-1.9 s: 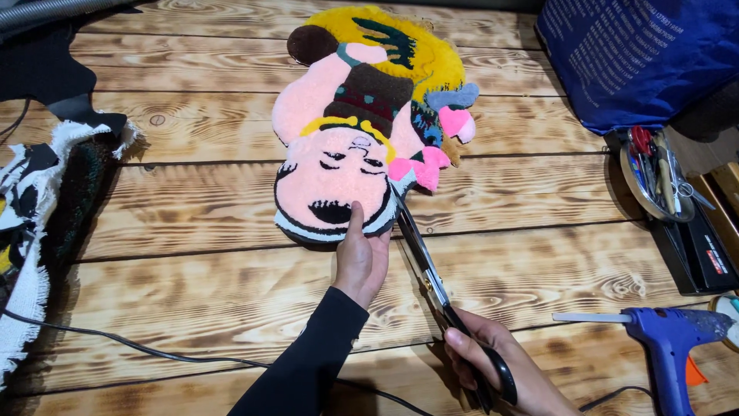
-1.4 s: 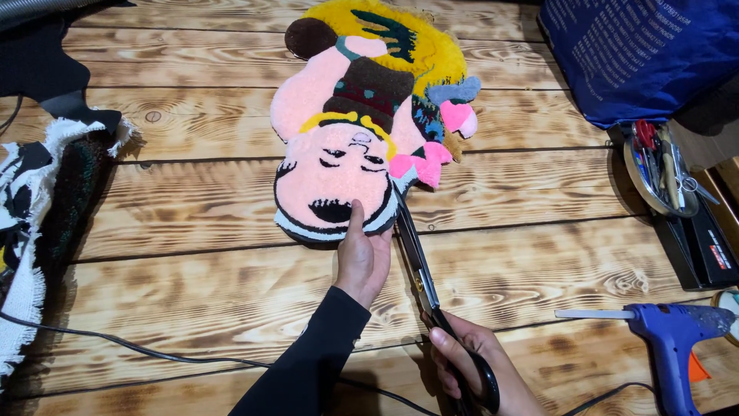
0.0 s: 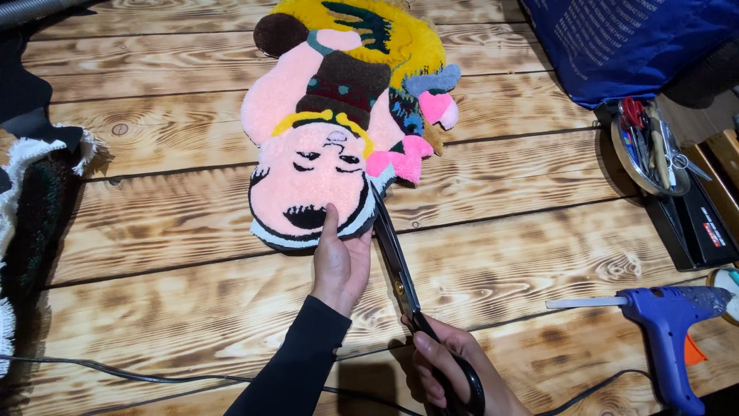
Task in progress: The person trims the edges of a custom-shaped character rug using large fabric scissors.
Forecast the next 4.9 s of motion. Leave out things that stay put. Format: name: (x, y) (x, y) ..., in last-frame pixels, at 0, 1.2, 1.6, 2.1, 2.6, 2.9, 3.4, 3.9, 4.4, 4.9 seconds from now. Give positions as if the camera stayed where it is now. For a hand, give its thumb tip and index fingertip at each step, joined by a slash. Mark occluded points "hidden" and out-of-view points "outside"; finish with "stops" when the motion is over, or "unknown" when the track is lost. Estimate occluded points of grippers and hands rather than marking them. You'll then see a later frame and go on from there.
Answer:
colorful tufted character rug: (344, 110) (350, 107) (350, 107) (349, 106) (349, 106) (349, 104) (346, 103) (338, 98) (332, 97) (330, 102)
large black fabric scissors: (403, 289) (390, 283) (388, 282) (385, 277) (377, 274) (374, 273) (373, 283) (421, 147) (344, 114) (331, 115)
left hand: (329, 206)/(340, 194) (329, 206)/(341, 193) (329, 206)/(341, 193) (330, 205)/(343, 194) (330, 205)/(346, 194) (330, 205)/(346, 195) (317, 200)/(331, 187) (354, 205)/(347, 192) (341, 191)/(335, 187) (335, 175)/(339, 177)
right hand: (414, 336)/(416, 355) (392, 325)/(379, 326) (394, 326)/(378, 325) (392, 315)/(375, 317) (382, 307)/(363, 318) (375, 310)/(357, 317) (374, 329)/(358, 327) (406, 217)/(424, 177) (351, 174)/(371, 125) (340, 174)/(349, 131)

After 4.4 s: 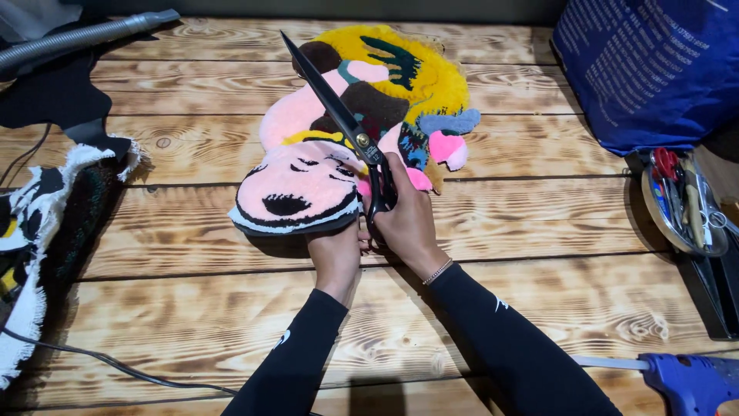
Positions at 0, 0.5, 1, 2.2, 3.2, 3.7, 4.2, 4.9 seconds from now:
colorful tufted character rug: (356, 125) (354, 129) (356, 130) (346, 137) (347, 147) (354, 146) (372, 165) (382, 210)
large black fabric scissors: (363, 141) (351, 141) (359, 136) (358, 150) (360, 150) (366, 156) (375, 177) (337, 242)
left hand: (355, 211)/(351, 207) (352, 196)/(356, 198) (374, 228)/(365, 227) (64, 161)/(39, 153) (253, 213)/(219, 194) (280, 236)/(245, 204) (268, 227)/(241, 193) (246, 209)/(223, 196)
right hand: (365, 196)/(386, 153) (355, 195)/(366, 157) (361, 193)/(374, 152) (362, 199)/(368, 173) (364, 198)/(379, 161) (368, 205)/(385, 174) (374, 227)/(387, 201) (339, 292)/(341, 256)

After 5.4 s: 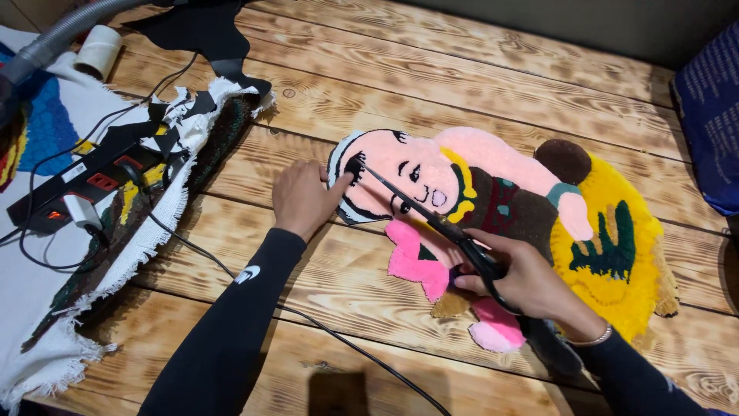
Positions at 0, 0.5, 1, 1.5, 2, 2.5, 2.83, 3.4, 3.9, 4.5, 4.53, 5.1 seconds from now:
large black fabric scissors: (450, 231) (498, 240) (507, 236) (506, 228) (499, 228) (504, 223) (502, 219) (499, 240) (496, 241) (493, 239) stops
left hand: (347, 174)/(320, 176) (350, 206)/(342, 212) (361, 203)/(338, 191) (377, 200)/(376, 189) (382, 197)/(380, 184) (384, 196)/(384, 182) stops
right hand: (459, 286)/(456, 232) (525, 297)/(503, 230) (552, 281)/(511, 237) (548, 269)/(506, 227) (537, 272)/(501, 227) (534, 270)/(504, 216) (536, 267)/(508, 215) (553, 286)/(512, 242) (551, 288)/(509, 245) (537, 290)/(499, 242) (536, 289)/(499, 242) (530, 295)/(499, 249)

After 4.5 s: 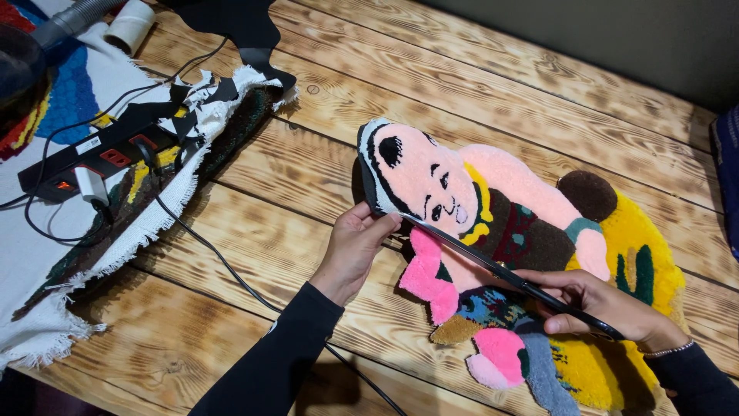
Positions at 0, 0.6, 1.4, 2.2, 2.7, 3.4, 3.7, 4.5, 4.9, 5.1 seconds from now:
large black fabric scissors: (502, 272) (499, 276) (494, 282) (484, 283) (479, 284) (468, 292) (466, 288) stops
left hand: (396, 217)/(399, 204) (397, 217)/(398, 204) (391, 199)/(399, 197) (391, 201)/(399, 197) (392, 202)/(401, 193) (392, 202)/(399, 190) (391, 203)/(398, 192) (382, 179)/(393, 178) (383, 179)/(393, 172) (386, 180)/(397, 172)
right hand: (542, 333)/(508, 275) (535, 337)/(508, 282) (527, 343)/(506, 288) (502, 339)/(487, 287) (501, 346)/(483, 288) (465, 360)/(477, 292) (459, 353)/(481, 291) (455, 354)/(477, 292) (455, 350)/(473, 291) (456, 349)/(473, 297)

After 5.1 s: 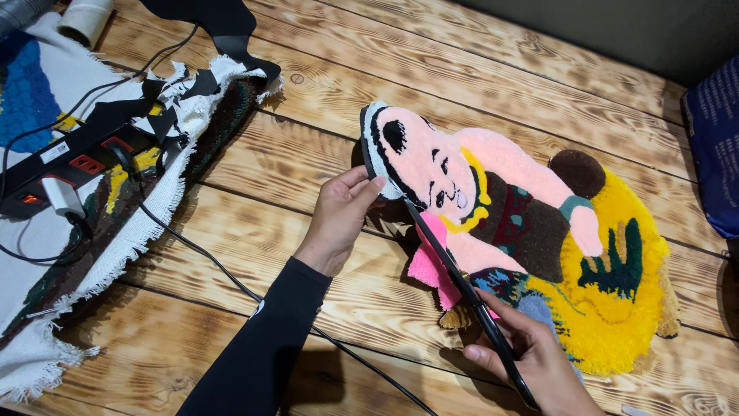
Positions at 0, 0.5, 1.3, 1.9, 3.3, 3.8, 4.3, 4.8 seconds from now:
left hand: (383, 180)/(393, 171) (385, 181)/(395, 170) (388, 182)/(398, 172) (388, 182)/(398, 172) (389, 185)/(397, 171) (388, 185)/(398, 172) (385, 185)/(394, 170) (398, 164)/(407, 164)
right hand: (464, 350)/(475, 294) (460, 347)/(481, 290) (473, 347)/(492, 284) (470, 348)/(488, 291) (442, 358)/(470, 300) (433, 349)/(475, 299) (434, 352)/(469, 299) (436, 357)/(471, 301)

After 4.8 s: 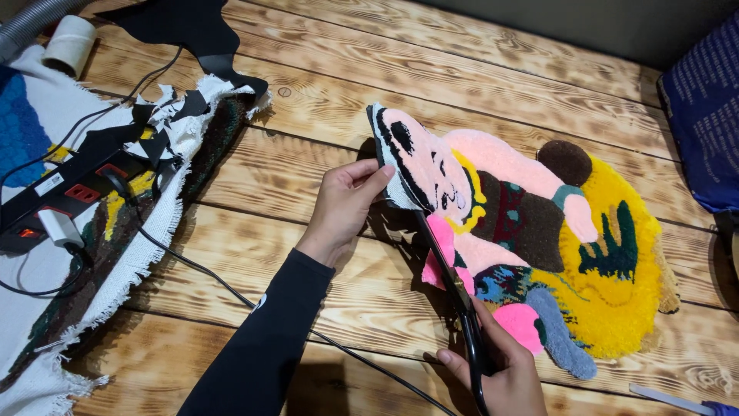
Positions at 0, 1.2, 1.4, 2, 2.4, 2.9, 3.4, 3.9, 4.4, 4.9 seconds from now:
large black fabric scissors: (455, 289) (453, 297) (456, 296) (470, 292) (473, 291) (468, 287) (467, 285) (479, 284) (461, 289) (468, 294)
left hand: (392, 170)/(400, 169) (399, 175)/(407, 178) (398, 177)/(407, 173) (397, 178)/(408, 175) (397, 179)/(406, 176) (400, 178)/(410, 168) (398, 180)/(408, 173) stops
right hand: (443, 354)/(472, 297) (442, 358)/(464, 307) (449, 362)/(469, 309) (464, 356)/(484, 303) (464, 363)/(490, 302) (456, 363)/(487, 307) (457, 358)/(488, 303) (458, 351)/(502, 290) (479, 374)/(468, 318) (460, 360)/(484, 305)

